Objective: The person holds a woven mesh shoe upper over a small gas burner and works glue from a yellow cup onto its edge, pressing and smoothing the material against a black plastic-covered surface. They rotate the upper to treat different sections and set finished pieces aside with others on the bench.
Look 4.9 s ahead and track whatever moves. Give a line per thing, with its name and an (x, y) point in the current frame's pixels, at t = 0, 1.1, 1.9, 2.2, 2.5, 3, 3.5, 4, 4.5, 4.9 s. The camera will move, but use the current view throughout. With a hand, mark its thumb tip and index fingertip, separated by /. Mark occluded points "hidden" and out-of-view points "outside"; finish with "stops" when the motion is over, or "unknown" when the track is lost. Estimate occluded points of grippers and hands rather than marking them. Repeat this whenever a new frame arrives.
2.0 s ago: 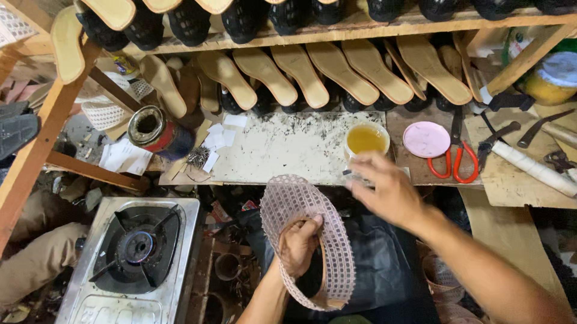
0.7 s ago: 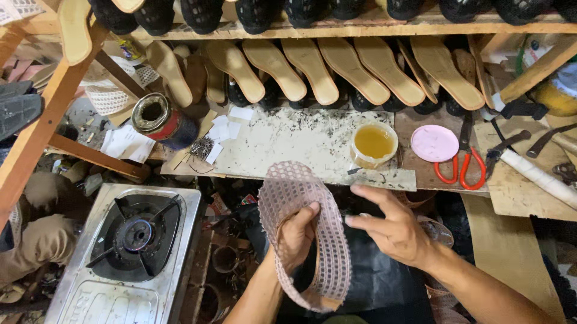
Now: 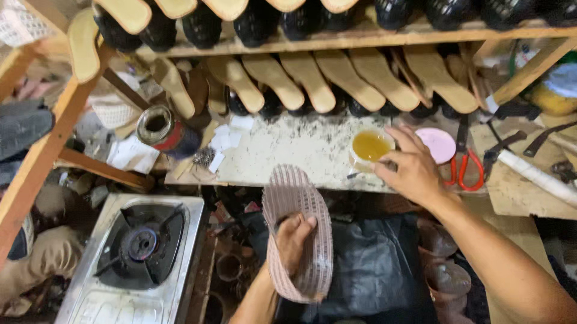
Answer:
pink woven mesh shoe upper: (298, 229) (300, 215) (305, 212) (299, 203) (305, 191) (319, 199) (304, 198) (301, 203) (302, 205) (331, 236)
left hand: (313, 219)/(321, 226) (317, 202)/(317, 214) (315, 216)/(318, 204) (306, 208)/(313, 202) (316, 200)/(328, 201) (320, 208)/(325, 197) (316, 209)/(325, 205) (322, 219)/(334, 215) (322, 218)/(334, 217) (314, 221)/(317, 205)
right hand: (373, 167)/(381, 157) (350, 243)/(345, 209) (363, 169)/(373, 142) (372, 169)/(379, 162) (352, 227)/(337, 211) (363, 215)/(343, 198) (376, 174)/(379, 161) (358, 229)/(348, 203) (366, 229)/(345, 222) (375, 177)/(370, 155)

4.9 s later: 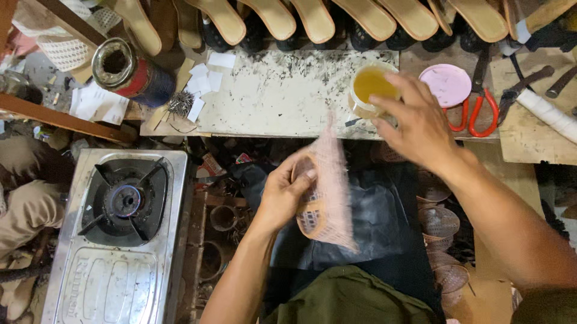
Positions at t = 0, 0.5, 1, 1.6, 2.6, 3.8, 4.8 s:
pink woven mesh shoe upper: (326, 189) (311, 177) (311, 173) (285, 192) (325, 210) (312, 207) (293, 210)
left hand: (309, 174)/(313, 157) (311, 172)/(320, 177) (317, 165)/(327, 159) (299, 168)/(302, 164) (309, 165)/(310, 154) (316, 159)/(327, 154) (295, 147)/(301, 146)
right hand: (377, 124)/(373, 99) (373, 143)/(373, 134) (364, 193)/(342, 190) (369, 114)/(376, 81) (378, 153)/(363, 143) (357, 179)/(335, 174) (371, 129)/(377, 125)

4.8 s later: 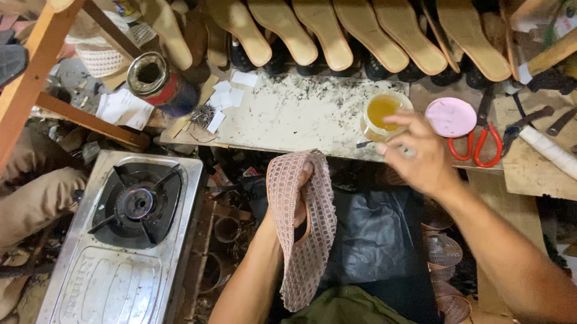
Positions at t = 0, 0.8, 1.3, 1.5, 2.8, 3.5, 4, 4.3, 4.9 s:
pink woven mesh shoe upper: (302, 223) (315, 222) (303, 220) (299, 210) (296, 218) (292, 215) (303, 215) (304, 219) (299, 209)
left hand: (309, 163)/(314, 162) (319, 160)/(326, 156) (322, 180)/(335, 181) (319, 180)/(328, 180) (315, 176)/(329, 174) (313, 192)/(322, 197) (330, 193)/(343, 194) (332, 200)/(342, 201) (325, 188)/(334, 193)
right hand: (380, 152)/(386, 149) (367, 192)/(344, 186) (363, 164)/(366, 138) (374, 139)/(386, 110) (363, 208)/(351, 196) (378, 138)/(388, 116) (368, 208)/(347, 195) (371, 204)/(347, 193) (356, 216)/(348, 187)

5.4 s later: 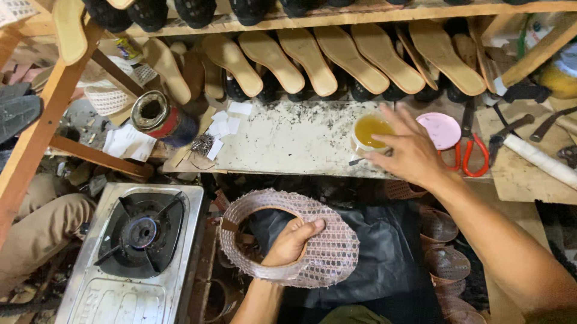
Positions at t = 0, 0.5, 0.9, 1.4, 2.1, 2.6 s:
pink woven mesh shoe upper: (290, 238) (301, 244) (298, 248) (293, 243) (287, 243) (289, 254)
left hand: (321, 223)/(334, 223) (336, 233)/(349, 227) (333, 234)/(345, 233) (332, 234)/(341, 223) (325, 233)/(337, 217) (329, 244)/(341, 229)
right hand: (371, 158)/(377, 141) (369, 228)/(346, 217) (368, 228)/(350, 220) (358, 201)/(350, 180) (369, 225)/(351, 207) (370, 218)/(344, 210)

